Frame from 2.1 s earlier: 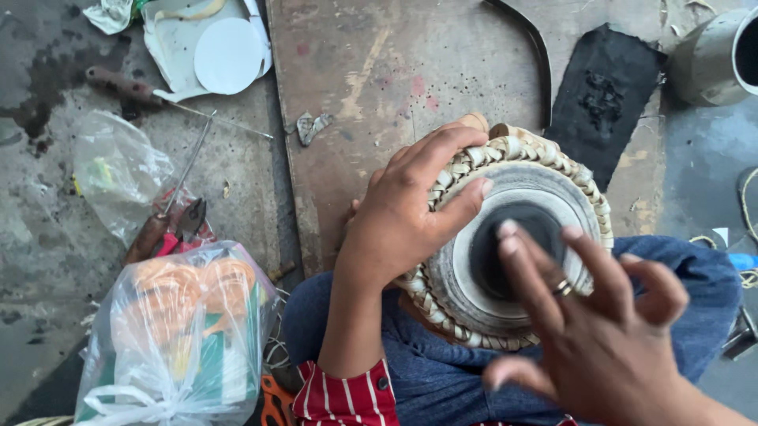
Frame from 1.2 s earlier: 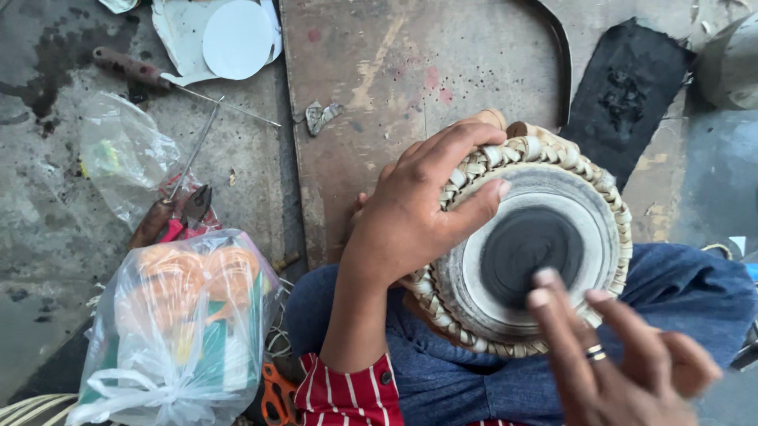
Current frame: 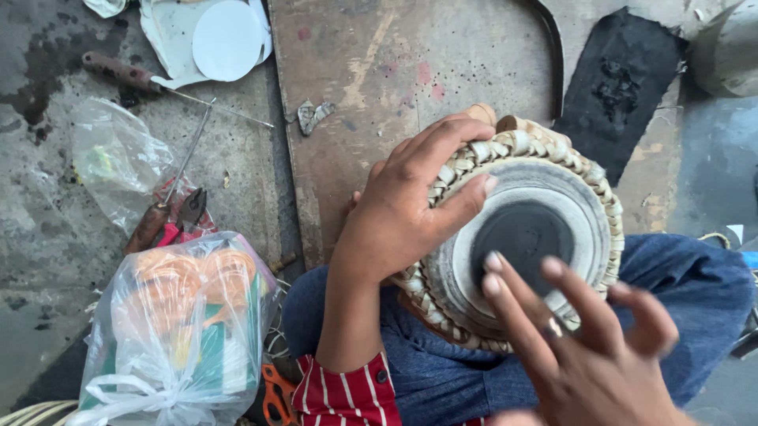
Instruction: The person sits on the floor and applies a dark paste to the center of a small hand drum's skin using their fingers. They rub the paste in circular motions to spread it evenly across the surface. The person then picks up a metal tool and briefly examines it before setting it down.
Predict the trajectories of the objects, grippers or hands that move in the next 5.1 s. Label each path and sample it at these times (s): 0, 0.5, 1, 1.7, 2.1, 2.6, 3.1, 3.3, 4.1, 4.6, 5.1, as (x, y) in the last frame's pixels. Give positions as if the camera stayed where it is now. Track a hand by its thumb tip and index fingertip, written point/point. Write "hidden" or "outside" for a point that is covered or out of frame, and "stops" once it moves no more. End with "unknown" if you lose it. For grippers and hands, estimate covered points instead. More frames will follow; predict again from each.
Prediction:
small tabla hand drum with braided rim: (514, 241) (514, 242) (516, 243) (515, 241) (515, 241) (515, 242) (516, 241) (516, 240) (492, 237) (500, 235) (503, 229)
left hand: (491, 182)/(488, 131) (491, 180)/(485, 126) (491, 180)/(486, 127) (488, 179)/(483, 126) (487, 179)/(485, 126) (485, 180)/(483, 128) (489, 178)/(484, 126) (487, 177)/(483, 123) (413, 189)/(440, 126) (459, 159)/(460, 119) (468, 141)/(474, 109)
right hand: (494, 376)/(519, 264) (494, 381)/(532, 250) (510, 367)/(544, 253) (496, 385)/(519, 261) (496, 393)/(516, 273) (509, 363)/(518, 274) (533, 374)/(552, 283) (596, 386)/(648, 269) (596, 150)/(620, 104) (604, 160)/(612, 120) (664, 151)/(666, 116)

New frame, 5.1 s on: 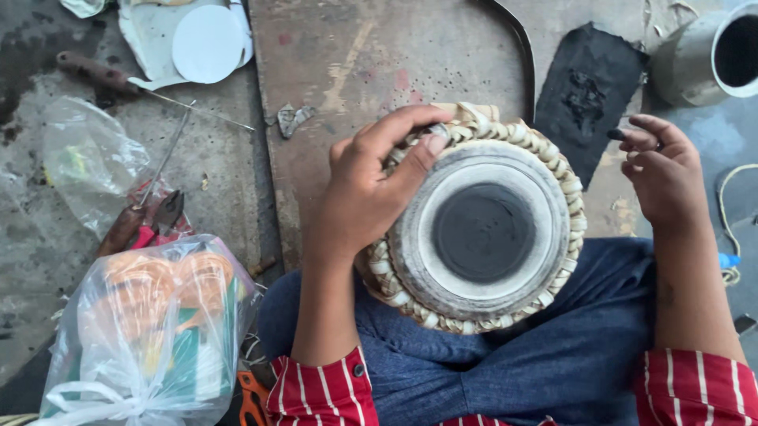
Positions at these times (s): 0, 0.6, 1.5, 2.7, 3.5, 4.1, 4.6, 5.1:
small tabla hand drum with braided rim: (476, 228) (479, 221) (490, 218) (478, 229) stops
left hand: (442, 143)/(448, 113) (463, 150)/(450, 109) (475, 149)/(463, 111) (460, 155)/(451, 121) (458, 158)/(452, 125) (460, 157)/(452, 121) stops
right hand: (631, 159)/(632, 126) (682, 273)/(639, 199) (525, 394)/(508, 257) (483, 362)/(509, 238) (469, 355)/(506, 240) (460, 371)/(497, 250) (462, 351)/(497, 236) (477, 343)/(509, 243)

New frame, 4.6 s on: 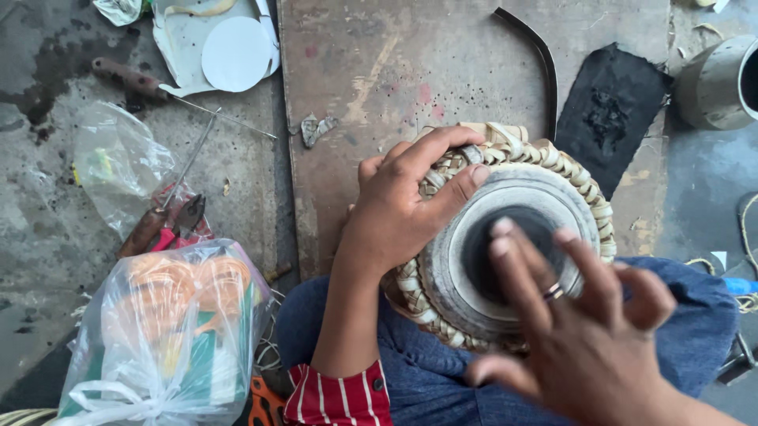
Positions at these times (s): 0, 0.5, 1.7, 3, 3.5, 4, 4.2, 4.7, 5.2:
small tabla hand drum with braided rim: (503, 246) (503, 246) (503, 249) (503, 250) (501, 250) (484, 256) (454, 237) (431, 190) (421, 148)
left hand: (488, 175)/(479, 140) (489, 174)/(479, 137) (484, 181)/(478, 146) (485, 180)/(478, 147) (482, 179)/(475, 146) (433, 169)/(431, 143) (423, 153)/(424, 132) (409, 93)/(411, 85) (413, 43)/(412, 49)
right hand: (481, 370)/(520, 256) (497, 363)/(531, 262) (482, 380)/(502, 272) (483, 379)/(525, 259) (472, 384)/(514, 265) (629, 203)/(680, 170) (603, 183)/(642, 139) (560, 167)/(608, 134) (552, 167)/(587, 140)

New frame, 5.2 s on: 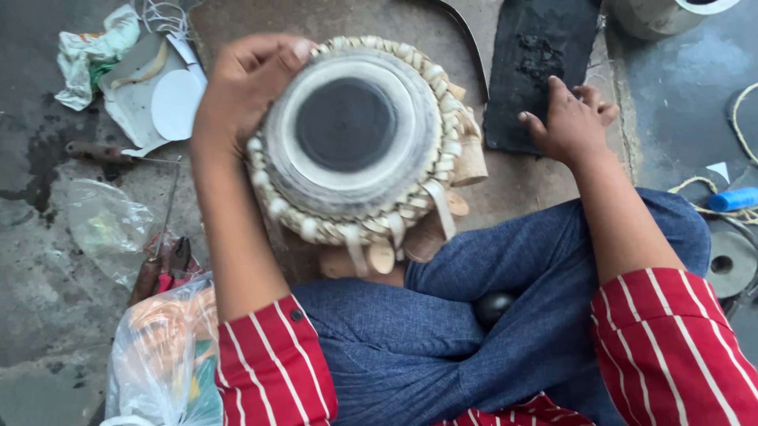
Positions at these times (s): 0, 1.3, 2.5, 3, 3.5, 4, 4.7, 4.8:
small tabla hand drum with braided rim: (353, 142) (413, 204) (437, 247) (441, 248) (440, 248) (438, 248) (430, 248) (429, 248)
left hand: (302, 46)/(314, 51) (349, 137)/(348, 116) (433, 169)/(443, 134) (426, 151)/(437, 127) (419, 154)/(430, 130) (419, 154)/(427, 130) (408, 156)/(422, 135) (407, 156)/(422, 133)
right hand: (528, 119)/(558, 81) (585, 104)/(577, 66) (455, 384)/(451, 277) (451, 393)/(455, 281) (456, 401)/(466, 269) (453, 374)/(480, 253) (428, 391)/(449, 266) (428, 376)/(455, 254)

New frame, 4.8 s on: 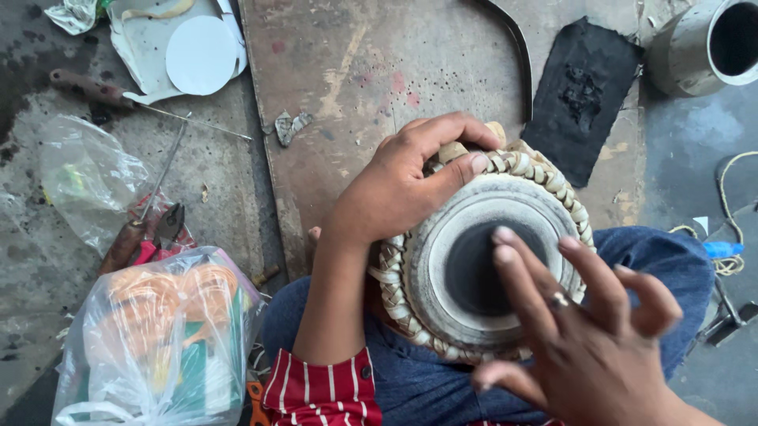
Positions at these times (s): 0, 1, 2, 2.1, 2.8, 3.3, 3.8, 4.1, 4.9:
left hand: (483, 162)/(496, 141) (481, 162)/(492, 142) (499, 206)/(524, 134) (507, 191)/(520, 152) (479, 170)/(501, 151) (477, 169)/(500, 150) (476, 168)/(496, 151) (475, 167)/(494, 147) (473, 180)/(447, 122)
right hand: (475, 385)/(509, 266) (503, 346)/(509, 287) (573, 302)/(599, 189) (547, 362)/(544, 266) (513, 337)/(522, 278) (499, 347)/(512, 275) (481, 383)/(512, 277) (469, 402)/(484, 289) (587, 243)/(639, 135)

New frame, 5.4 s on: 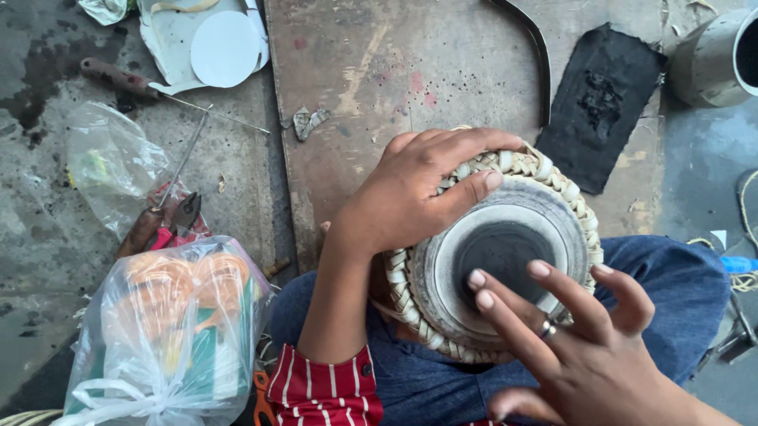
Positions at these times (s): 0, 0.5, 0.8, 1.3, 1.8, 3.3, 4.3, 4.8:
small tabla hand drum with braided rim: (494, 258) (495, 259) (488, 255) (493, 251) (495, 253) (506, 258) (484, 240) (483, 272)
left hand: (494, 183)/(515, 144) (492, 183)/(513, 143) (483, 181)/(494, 134) (500, 178)/(523, 137) (473, 164)/(503, 139) (501, 159)/(530, 142) (479, 164)/(489, 118) (482, 197)/(505, 169)
right hand: (492, 407)/(496, 289) (507, 358)/(536, 275) (581, 397)/(624, 267) (544, 404)/(530, 279) (490, 399)/(507, 268) (501, 399)/(510, 275) (619, 321)/(674, 233) (540, 425)/(562, 343)

